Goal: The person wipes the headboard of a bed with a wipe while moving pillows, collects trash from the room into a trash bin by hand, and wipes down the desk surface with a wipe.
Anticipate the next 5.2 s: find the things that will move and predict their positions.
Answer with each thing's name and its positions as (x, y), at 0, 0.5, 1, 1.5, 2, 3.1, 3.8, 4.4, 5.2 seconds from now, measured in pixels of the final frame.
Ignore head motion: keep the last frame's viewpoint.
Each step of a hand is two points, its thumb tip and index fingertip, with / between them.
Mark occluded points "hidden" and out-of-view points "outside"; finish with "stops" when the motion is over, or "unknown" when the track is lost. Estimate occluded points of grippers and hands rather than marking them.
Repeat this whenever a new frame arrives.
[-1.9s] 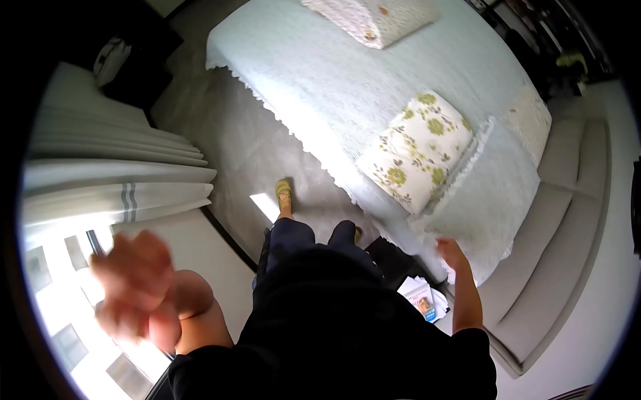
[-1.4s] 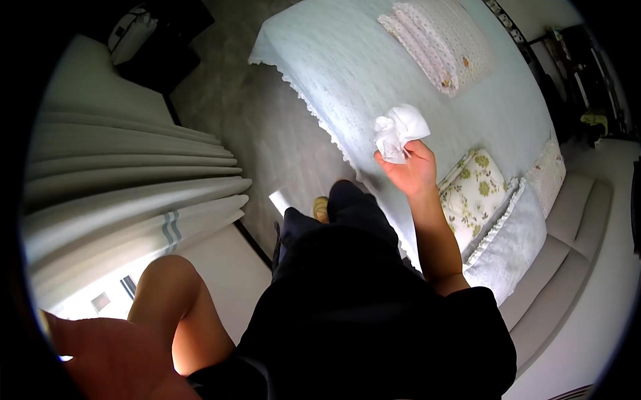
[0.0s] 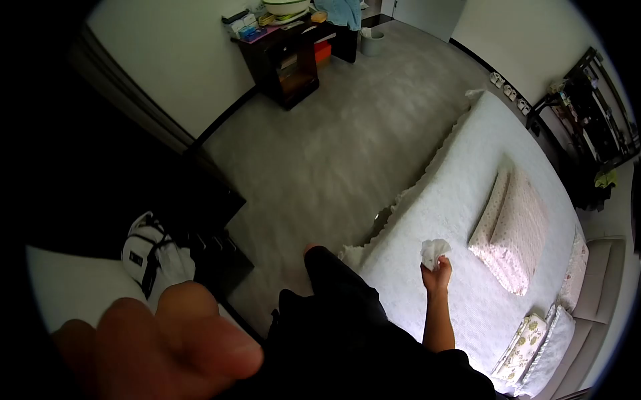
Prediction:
white wipe: (434, 252) (424, 104) (476, 55) (516, 57) (507, 35) (562, 90) (584, 156) (582, 182) (579, 201)
black office chair: (586, 190) (586, 190) (586, 190) (586, 190) (586, 190) (586, 190) (579, 170) (580, 174) (586, 183)
right hand: (439, 255)/(436, 245) (432, 106)/(426, 102) (487, 57)/(478, 54) (521, 60)/(518, 57) (510, 35)/(510, 36) (563, 90)/(564, 92) (586, 158)/(585, 159) (583, 183)/(582, 185) (581, 203)/(581, 203)

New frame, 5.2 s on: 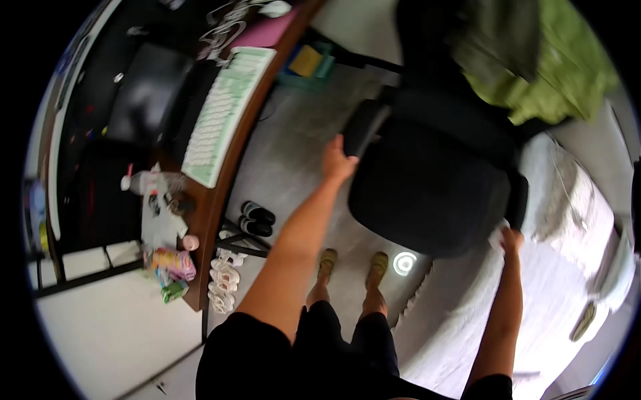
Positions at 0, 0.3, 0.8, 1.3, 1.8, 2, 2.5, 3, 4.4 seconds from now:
white wipe: (498, 237) (508, 239) (401, 252) (173, 151) (118, 138) (123, 98) (156, 107) (166, 143) (197, 387)
black office chair: (433, 170) (438, 167) (447, 143) stops
clear plastic bottle: (153, 183) (153, 183) (153, 183) (153, 183) (153, 183) (153, 183) (153, 183) (150, 177) outside
left hand: (354, 159)/(339, 137) (365, 156)/(348, 130) (324, 238)/(329, 229) (142, 235)/(140, 221) (95, 234)/(100, 239) (71, 190)/(71, 187) (136, 221)/(135, 229) (143, 185)/(130, 188) outside
right hand: (504, 227)/(505, 235) (511, 240)/(509, 242) (410, 253)/(406, 240) (170, 145)/(167, 128) (114, 131)/(114, 124) (120, 93)/(120, 87) (149, 101)/(151, 102) (158, 136)/(160, 139) (194, 389)/(199, 390)

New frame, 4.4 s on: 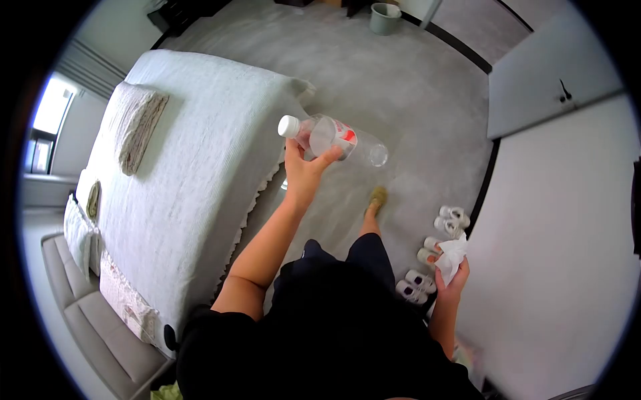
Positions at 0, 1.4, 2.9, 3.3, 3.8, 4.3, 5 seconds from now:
white wipe: (452, 257) (425, 10) (376, 39) (398, 89) (390, 172) (319, 192) (356, 257)
clear plastic bottle: (334, 139) outside (362, 48) (401, 128) (405, 217) (403, 251) (412, 258)
pale green trash bin: (385, 18) (385, 18) (351, 51) (379, 133) (398, 221) (392, 244) (402, 251)
left hand: (336, 150)/(313, 123) outside (400, 62)/(401, 73) (415, 115)/(410, 121) (410, 193)/(408, 195) (399, 230)/(403, 226) (410, 244)/(410, 244)
right hand: (464, 250)/(456, 242) (425, 8)/(423, 9) (373, 40)/(374, 42) (396, 91)/(396, 98) (389, 173)/(383, 193) (321, 197)/(313, 205) (356, 260)/(358, 263)

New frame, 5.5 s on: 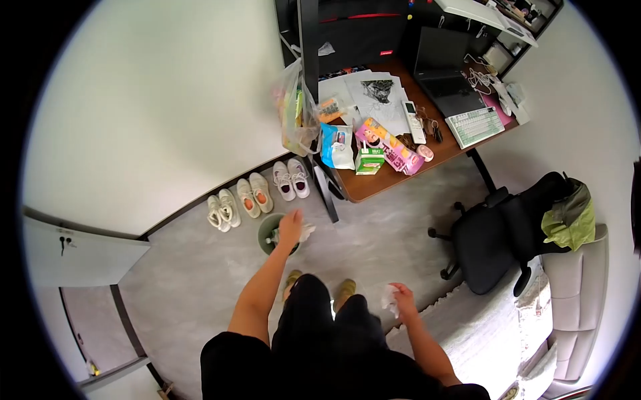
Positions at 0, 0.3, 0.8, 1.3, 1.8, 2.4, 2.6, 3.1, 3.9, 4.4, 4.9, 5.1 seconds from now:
white wipe: (390, 299) (411, 301) (409, 275) (426, 221) (421, 235) (431, 263) (431, 279) (431, 265) (429, 248) (420, 260) (430, 288) (429, 295)
clear and orange snack wrapper: (332, 108) (332, 108) (341, 109) (304, 137) (274, 227) hidden hidden hidden hidden hidden hidden hidden
pink chip bag: (389, 146) (389, 146) (389, 146) (389, 146) (389, 146) (398, 153) (395, 155) (374, 103) (254, 238) (284, 238) stops
small pink wrapper: (359, 147) (359, 147) (359, 147) (359, 147) (359, 147) (359, 147) (359, 147) (359, 147) (359, 147) (359, 147) (361, 148) (388, 124)
left hand: (299, 214)/(299, 214) (342, 122)/(341, 104) (347, 100)/(345, 90) (298, 128)/(296, 114) (265, 220)/(252, 216) (372, 138)/(395, 128) (371, 139)/(394, 128) (358, 116)/(368, 84) (275, 242)/(259, 253) (282, 211)/(278, 209) (359, 137)/(364, 135) (371, 119)/(371, 116)
right hand: (392, 295)/(388, 286) (417, 297)/(414, 288) (413, 268)/(409, 261) (429, 217)/(423, 211) (422, 229)/(417, 224) (435, 257)/(432, 250) (437, 271)/(435, 266) (436, 256)/(433, 250) (431, 243)/(424, 242) (422, 254)/(417, 250) (434, 281)/(431, 275) (432, 291)/(429, 286)

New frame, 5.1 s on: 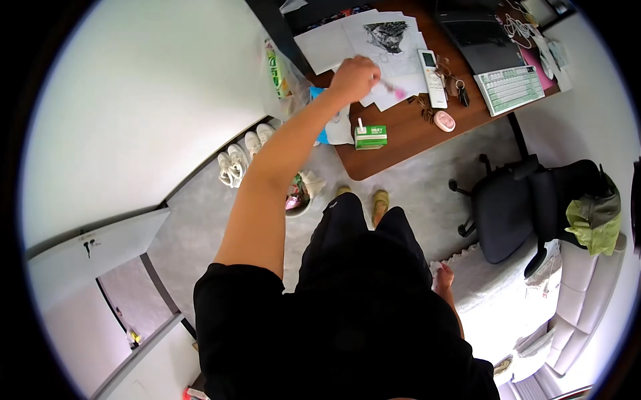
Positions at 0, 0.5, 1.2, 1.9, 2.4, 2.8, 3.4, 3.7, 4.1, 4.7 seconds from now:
white wipe: (435, 272) (442, 234) (432, 238) (439, 223) (436, 229) (443, 243) (454, 193) (460, 197) (458, 153) (452, 118)
small pink wrapper: (394, 90) (256, 192) hidden hidden hidden hidden hidden hidden hidden hidden
green drink carton: (371, 137) (371, 137) (383, 130) (257, 194) (295, 181) (295, 181) (295, 181) hidden hidden hidden
small pink oval case: (444, 121) (444, 121) (444, 121) (444, 121) (444, 121) (444, 121) (449, 115) (457, 112) (469, 108) hidden
left hand: (370, 84)/(370, 80) (261, 199)/(260, 199) (371, 149)/(362, 121) (256, 205)/(242, 205) (274, 187)/(273, 188) (363, 149)/(371, 137) (452, 128)/(458, 121) (469, 120)/(471, 115) (449, 159)/(453, 152) (438, 165)/(438, 160)
right hand: (438, 269)/(437, 261) (445, 228)/(441, 222) (436, 226)/(434, 218) (441, 218)/(437, 211) (440, 224)/(438, 217) (448, 230)/(445, 225) (458, 182)/(452, 179) (464, 188)/(459, 183) (465, 141)/(459, 139) (447, 108)/(438, 99)

